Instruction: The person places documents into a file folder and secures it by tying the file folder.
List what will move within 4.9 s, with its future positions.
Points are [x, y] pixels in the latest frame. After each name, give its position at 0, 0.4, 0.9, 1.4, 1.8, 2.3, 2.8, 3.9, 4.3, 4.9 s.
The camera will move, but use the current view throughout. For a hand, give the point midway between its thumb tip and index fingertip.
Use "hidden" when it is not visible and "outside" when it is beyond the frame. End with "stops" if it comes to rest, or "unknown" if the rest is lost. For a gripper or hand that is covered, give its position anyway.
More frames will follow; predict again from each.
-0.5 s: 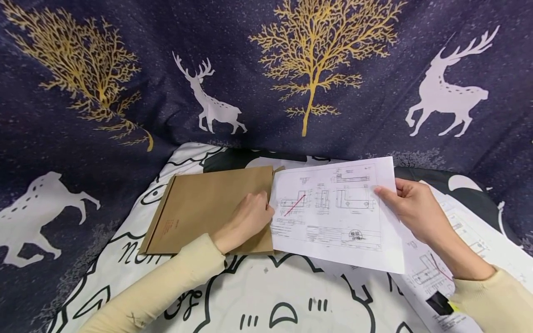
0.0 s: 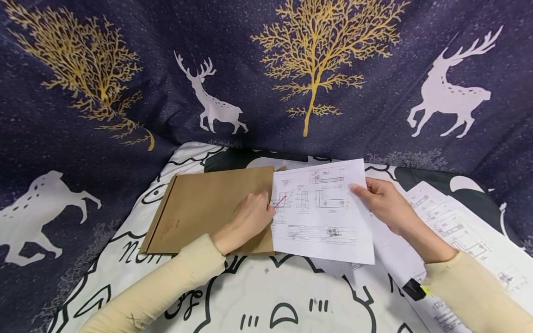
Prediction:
drawing sheet with diagonal red line: [311, 210] [288, 211] [282, 209] [279, 206] [279, 206] [277, 205] [278, 209] [271, 210] hidden hidden
right hand: [348, 187] [328, 189] [326, 209] [302, 204] [291, 205] [287, 207] [285, 215] [269, 212] [269, 215] [290, 210]

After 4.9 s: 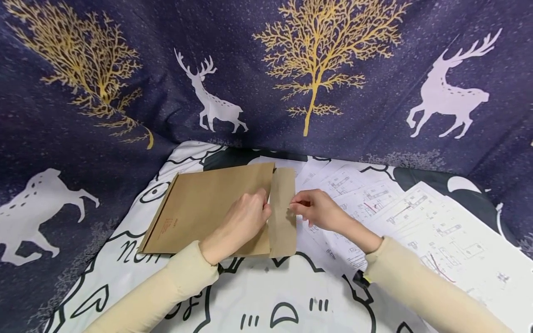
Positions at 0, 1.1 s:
right hand: [291, 210] [365, 215]

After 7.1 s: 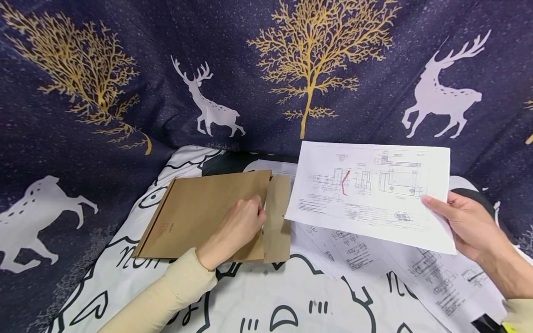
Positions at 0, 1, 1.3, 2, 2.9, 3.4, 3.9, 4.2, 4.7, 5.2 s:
drawing sheet with curved red mark: hidden [332, 221] [320, 221] [298, 224] [276, 216] [272, 218] [271, 218] [269, 219] [266, 217] hidden

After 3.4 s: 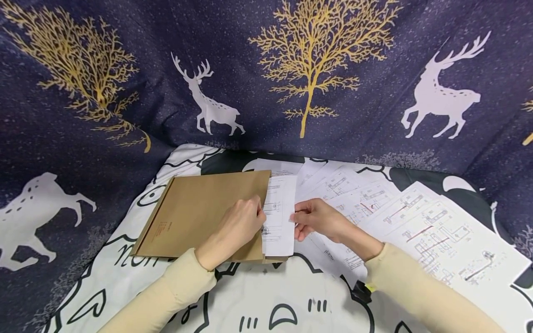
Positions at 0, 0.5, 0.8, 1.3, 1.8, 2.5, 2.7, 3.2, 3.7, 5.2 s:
right hand: [292, 222] [276, 225] [271, 225] [263, 223] [260, 224] [274, 220] [279, 219] [299, 220] [329, 226] [455, 222]

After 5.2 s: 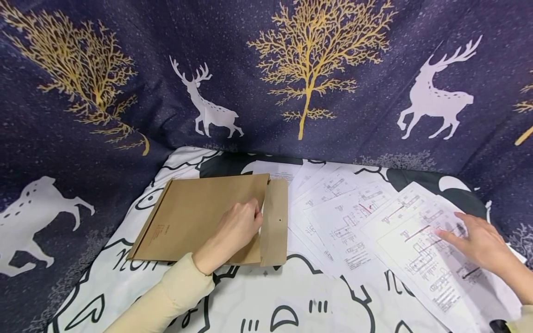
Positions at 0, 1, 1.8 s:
right hand: [451, 221] [463, 226] [461, 224]

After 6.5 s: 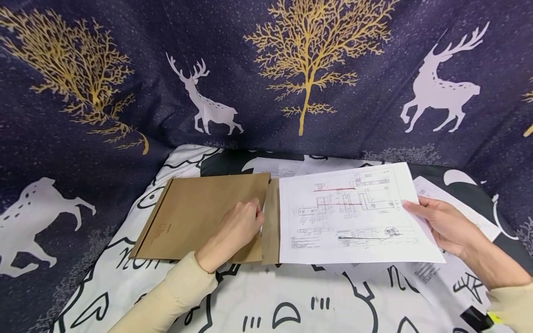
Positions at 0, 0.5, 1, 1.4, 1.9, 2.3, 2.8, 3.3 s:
drawing sheet with straight red and black lines: [351, 216] [331, 214] [330, 213] [321, 215] [313, 221] [318, 223] [297, 223] [275, 224]
right hand: [402, 203] [377, 197] [375, 197] [369, 203] [362, 216] [365, 220] [342, 216] [324, 225]

